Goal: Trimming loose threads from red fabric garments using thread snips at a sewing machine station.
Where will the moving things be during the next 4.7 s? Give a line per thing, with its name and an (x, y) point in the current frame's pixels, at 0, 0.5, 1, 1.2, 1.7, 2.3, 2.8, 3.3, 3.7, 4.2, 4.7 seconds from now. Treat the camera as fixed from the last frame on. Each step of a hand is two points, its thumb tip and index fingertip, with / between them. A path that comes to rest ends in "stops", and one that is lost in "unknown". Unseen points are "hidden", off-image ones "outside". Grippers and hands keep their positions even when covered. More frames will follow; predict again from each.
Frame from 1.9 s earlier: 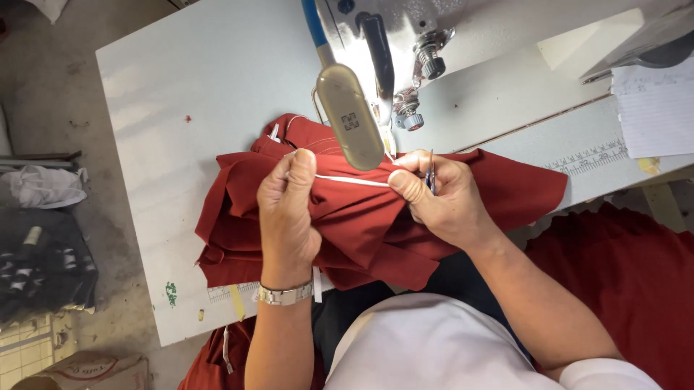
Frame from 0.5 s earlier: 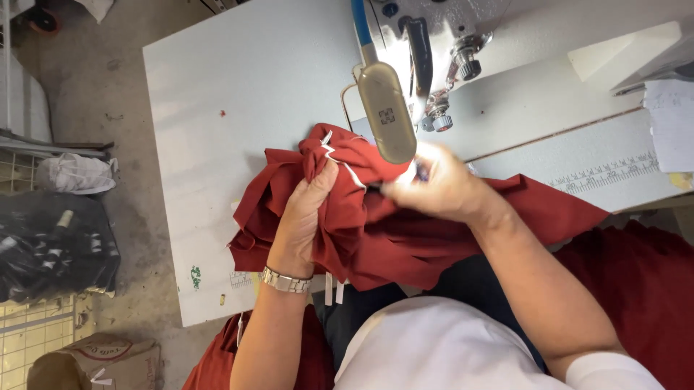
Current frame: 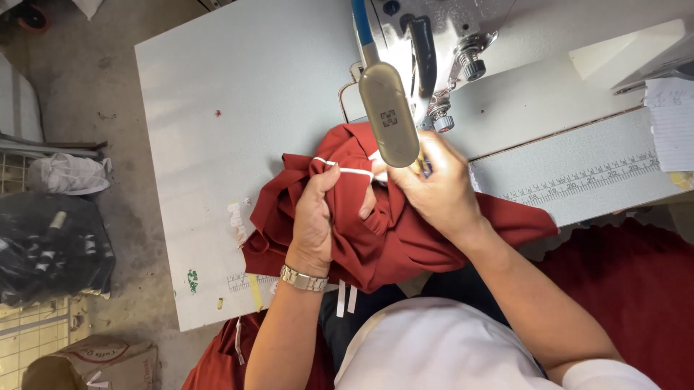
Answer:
red garment with white piping: (363, 217) (373, 215) (384, 208) (385, 208) (388, 206) (389, 206) (397, 204) (393, 214) (381, 210) (386, 209) (396, 211)
blue thread snips: (424, 163) (444, 166) (491, 162) (494, 162) (448, 204) (492, 170) (476, 184) (496, 175) (514, 167) (465, 184) (458, 200)
left hand: (341, 169)/(359, 173) (384, 180)/(378, 162) (352, 154)/(349, 160) (342, 150)/(343, 164) (379, 171)/(369, 160) (390, 167)/(360, 139) (395, 169)/(334, 119) (400, 169)/(378, 140) (388, 167)/(386, 148) (385, 162)/(380, 156) (400, 168)/(389, 153)
right hand: (389, 161)/(400, 149) (400, 176)/(401, 177) (449, 163)/(448, 163) (459, 160)/(458, 157) (420, 172)/(421, 174) (451, 184)/(453, 196) (454, 172)/(469, 190) (421, 184)/(423, 196) (467, 156)/(463, 166) (426, 175)/(423, 173) (441, 168)/(438, 172)

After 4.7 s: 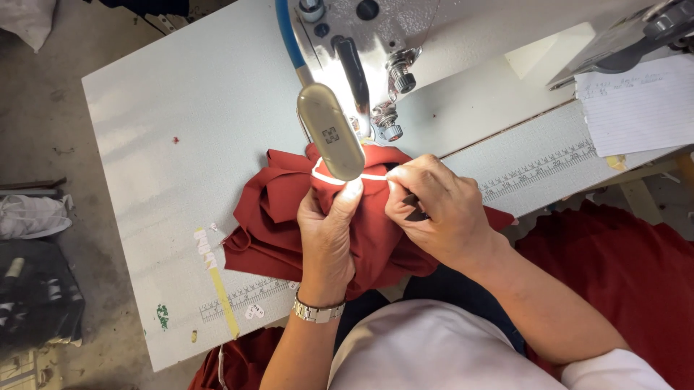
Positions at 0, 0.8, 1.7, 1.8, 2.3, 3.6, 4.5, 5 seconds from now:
red garment with white piping: (358, 222) (356, 224) (358, 222) (360, 221) (354, 220) hidden (343, 226) (330, 216)
blue thread snips: (414, 206) (443, 193) (423, 197) (422, 197) (406, 190) (394, 190) (403, 210) (405, 209)
right hand: (395, 177)/(392, 181) (415, 184)/(405, 194) (390, 180)/(390, 178) (392, 184)/(396, 192) (390, 191)/(389, 170) (358, 195)/(356, 177) (374, 183)/(371, 178) (386, 187)/(386, 194)

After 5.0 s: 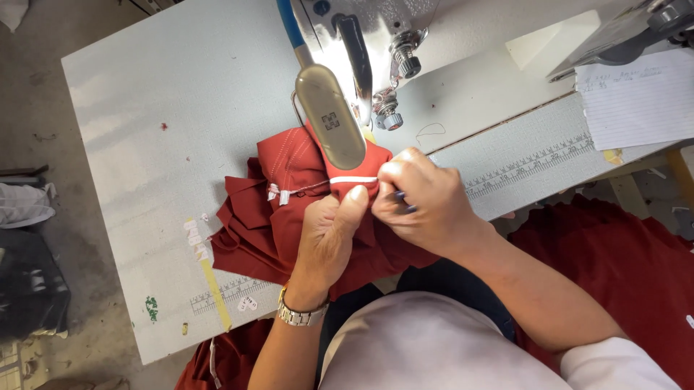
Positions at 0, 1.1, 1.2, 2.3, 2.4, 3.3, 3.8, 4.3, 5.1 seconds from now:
red garment with white piping: (325, 206) (347, 211) (345, 212) (356, 204) (366, 197) (376, 195) (328, 207) (313, 209) (325, 208)
blue thread snips: (403, 199) (487, 167) (502, 166) (431, 173) (437, 177) (477, 148) (419, 187) (427, 191) (408, 207)
left hand: (354, 195)/(363, 224) (345, 175)/(362, 204) (345, 174)/(359, 203) (350, 165)/(348, 149) (365, 163)/(357, 158) (376, 160)/(359, 150) (371, 184)/(348, 165) (353, 186)/(324, 164) (374, 196)/(322, 163)
right hand: (384, 176)/(384, 184) (420, 182)/(422, 190) (430, 176)/(432, 186) (416, 177)/(404, 155) (412, 170)/(411, 156) (432, 153)/(432, 154) (393, 182)/(393, 185) (399, 177)/(397, 177) (381, 186)/(379, 187)

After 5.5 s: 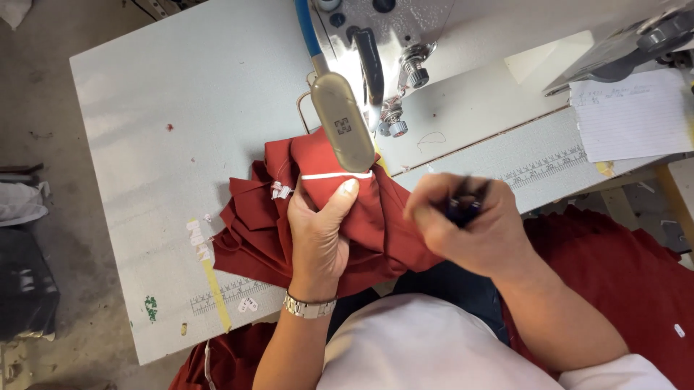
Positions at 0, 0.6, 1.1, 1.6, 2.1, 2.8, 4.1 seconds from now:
red garment with white piping: (331, 211) (331, 209) (338, 207) (338, 216) (349, 214) (351, 212) (339, 216)
blue thread snips: (464, 203) (401, 190) (430, 190) (421, 188) (435, 168) (396, 187) (381, 192)
left hand: (358, 180)/(331, 155) (376, 185)/(337, 151) (379, 189)/(362, 165) (369, 186)/(360, 164) (355, 179)/(348, 170) (343, 164)/(348, 168) (348, 182)/(331, 157)
right hand: (411, 211)/(407, 204) (387, 193)/(387, 176) (404, 192)/(405, 167) (397, 191)/(393, 185) (411, 176)/(408, 174) (381, 188)/(372, 179) (373, 195)/(360, 193)

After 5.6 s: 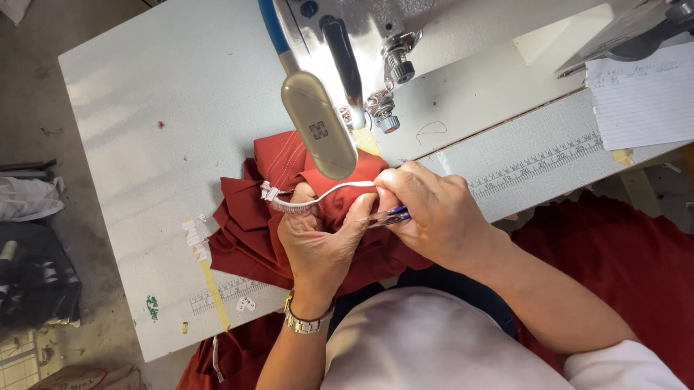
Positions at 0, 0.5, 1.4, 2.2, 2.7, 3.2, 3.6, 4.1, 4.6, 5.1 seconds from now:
blue thread snips: (393, 214) (427, 206) (402, 213) (394, 197) (390, 190) (394, 203) (380, 219) (382, 196) (379, 194) (401, 205)
left hand: (363, 198)/(334, 185) (365, 186)/(330, 155) (356, 188)/(322, 156) (351, 189)/(328, 156) (358, 191)/(333, 165) (351, 193)/(354, 193) (313, 176)/(327, 206) (312, 181)/(340, 184) (343, 186)/(345, 174) (353, 195)/(353, 210)
right hand: (382, 187)/(380, 185) (394, 185)/(391, 185) (375, 194)/(375, 189) (378, 206)/(375, 182) (384, 188)/(375, 180) (376, 186)/(379, 185) (377, 220)/(360, 223) (371, 204)/(358, 194) (371, 199)/(359, 196) (378, 196)/(375, 187)

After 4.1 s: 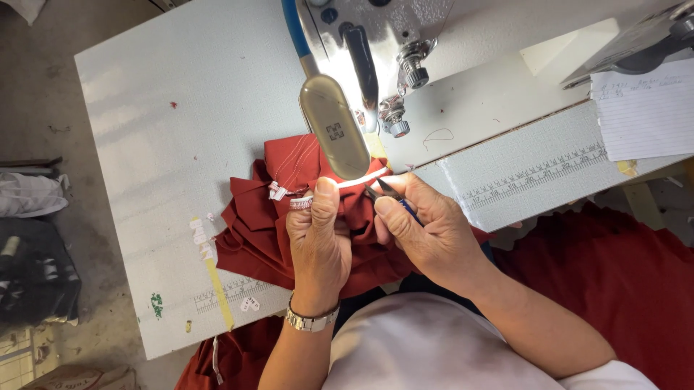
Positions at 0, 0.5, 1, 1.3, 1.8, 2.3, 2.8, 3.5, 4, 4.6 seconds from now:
blue thread snips: (393, 198) (389, 196) (410, 207) (404, 214) (413, 213) (465, 195) (408, 211) (403, 208) (397, 202) (437, 184)
left hand: (324, 181)/(351, 185) (354, 187)/(357, 175) (363, 197)/(363, 211) (368, 205)/(359, 200) (367, 201)/(354, 190) (366, 195)/(353, 176) (363, 201)/(363, 195) (338, 182)/(320, 225) (341, 186)/(342, 219) (321, 178)/(335, 188)
right hand: (382, 205)/(368, 196) (382, 201)/(369, 197) (388, 198)/(386, 189) (387, 198)/(390, 206) (389, 191)/(389, 194) (420, 202)/(413, 205) (387, 189)/(387, 200) (390, 218)/(386, 188) (385, 208)/(386, 189) (408, 192)/(412, 173)

